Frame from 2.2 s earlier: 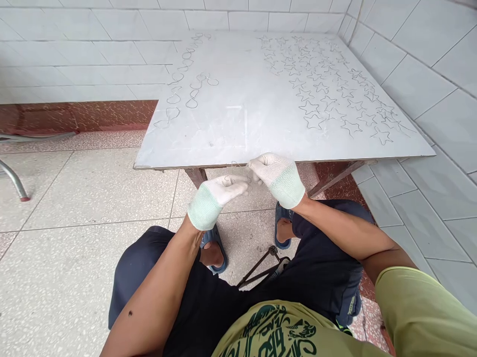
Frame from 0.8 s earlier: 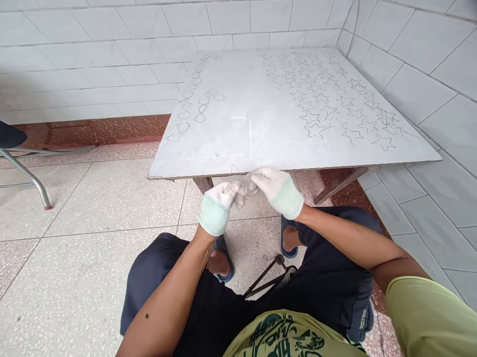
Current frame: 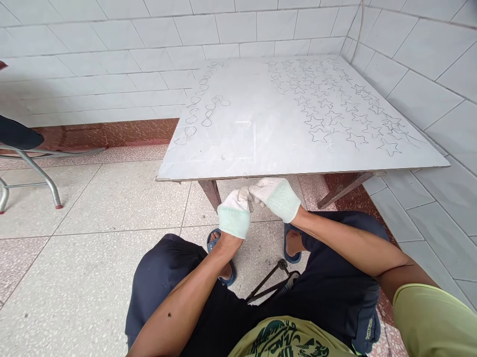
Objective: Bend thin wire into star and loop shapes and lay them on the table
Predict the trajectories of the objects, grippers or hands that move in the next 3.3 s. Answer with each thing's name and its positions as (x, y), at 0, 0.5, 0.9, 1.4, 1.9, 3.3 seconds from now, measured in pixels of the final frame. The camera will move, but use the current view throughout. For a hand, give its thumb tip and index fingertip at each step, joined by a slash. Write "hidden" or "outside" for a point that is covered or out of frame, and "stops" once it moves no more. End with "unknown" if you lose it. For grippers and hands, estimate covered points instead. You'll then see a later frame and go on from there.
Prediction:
thin wire star: (247, 182) (248, 185) (245, 185) (243, 194) (238, 199) (237, 205)
left hand: (252, 186)/(252, 203) (248, 183)/(249, 201) (245, 184)/(243, 202) (240, 183)/(238, 196) (236, 183)/(235, 198) (222, 180)/(233, 190)
right hand: (250, 187)/(254, 200) (250, 188)/(257, 200) (245, 189)/(250, 203) (245, 200)/(251, 207) (238, 206)/(248, 215) (237, 208)/(242, 216)

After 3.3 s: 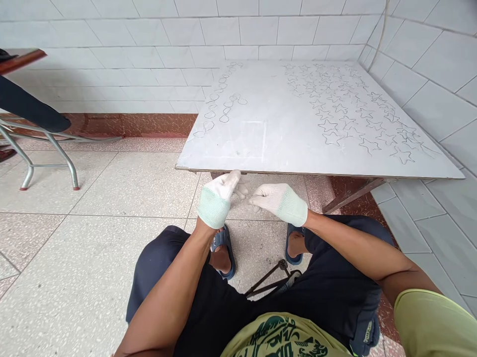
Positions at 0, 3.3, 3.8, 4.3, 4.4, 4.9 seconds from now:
thin wire star: (247, 198) (296, 101) stops
thin curved wire piece: (239, 100) (245, 105) (261, 151) (258, 152) (250, 154) (232, 176)
left hand: (238, 171)/(246, 183) (262, 202)/(251, 205) (258, 214)/(256, 206) (251, 180)/(250, 176) (241, 171)/(240, 168) (225, 174)/(226, 172)
right hand: (248, 200)/(253, 208) (241, 118)/(252, 119) (263, 176)/(270, 165) (269, 158)/(264, 166) (259, 159)/(257, 166) (243, 176)/(244, 182)

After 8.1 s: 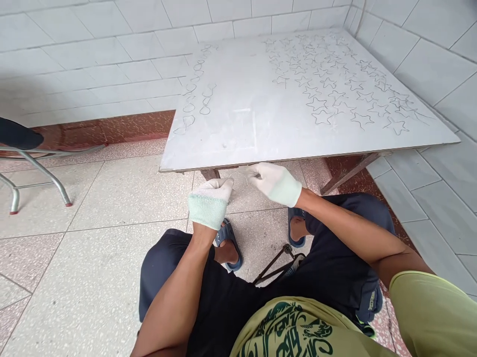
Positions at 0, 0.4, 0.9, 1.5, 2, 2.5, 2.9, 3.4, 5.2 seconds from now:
thin curved wire piece: (240, 178) (246, 183) (250, 185) (253, 174) (231, 155) (231, 158) (227, 163) (230, 173) (203, 189)
left hand: (231, 180)/(234, 188) (248, 184)/(242, 190) (249, 182)/(248, 192) (254, 195)/(259, 183) (237, 177)/(241, 181) stops
right hand: (248, 178)/(246, 179) (249, 178)/(247, 178) (254, 171)/(253, 182) (253, 170)/(257, 182) (252, 172)/(257, 182) (251, 170)/(254, 178) (251, 172)/(254, 179) (251, 178)/(255, 187) (248, 174)/(253, 187)

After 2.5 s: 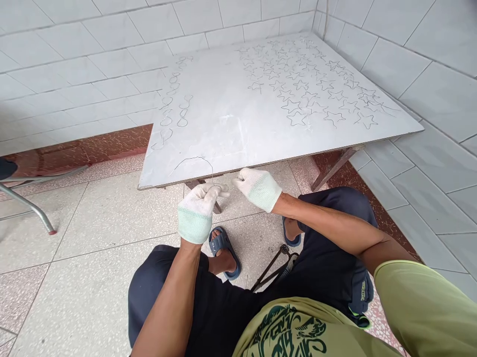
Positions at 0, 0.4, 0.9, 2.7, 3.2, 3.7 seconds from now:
thin curved wire piece: (211, 169) (208, 174) (212, 183) (183, 204) (171, 189) (190, 186)
right hand: (234, 178)/(238, 185) (235, 179)/(239, 186) (234, 185)/(240, 194) (230, 183)/(236, 195) (236, 178)/(226, 182) (226, 199)/(232, 209)

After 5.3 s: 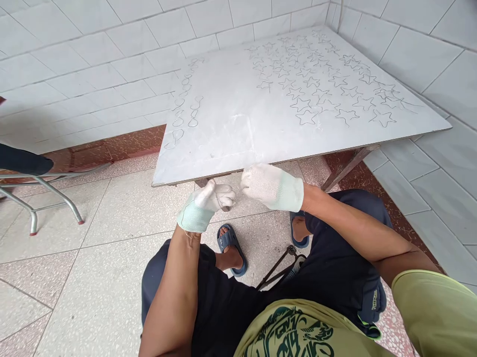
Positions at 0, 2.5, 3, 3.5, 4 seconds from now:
thin curved wire piece: (227, 186) (245, 204) (242, 196) (240, 194) (237, 190)
left hand: (218, 181)/(230, 192) (237, 206)/(236, 221) (237, 196)/(235, 212) (235, 194)/(236, 209) (234, 194)/(239, 203)
right hand: (248, 192)/(250, 195) (249, 201)/(256, 211) (246, 193)/(256, 204) (243, 196)/(250, 201) (241, 189)/(243, 195)

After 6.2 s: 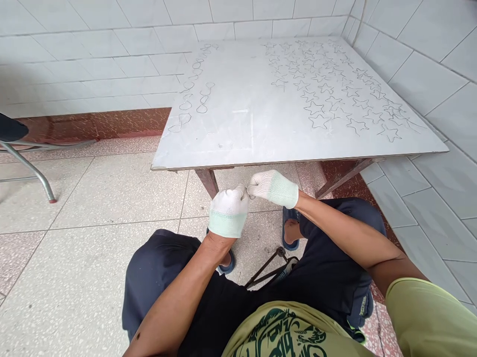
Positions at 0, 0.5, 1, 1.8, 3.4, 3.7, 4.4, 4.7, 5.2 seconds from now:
thin curved wire piece: (247, 192) (249, 188) (250, 190) (250, 192) (252, 188) (250, 191) (248, 182) (248, 186) (251, 189)
right hand: (250, 189)/(253, 199) (255, 190)/(259, 197) (249, 187)/(249, 194) (245, 187)/(256, 197) (251, 186)/(258, 197) (250, 186)/(257, 197) (246, 172)/(249, 187) (251, 186)/(256, 194) (259, 190)/(263, 198)

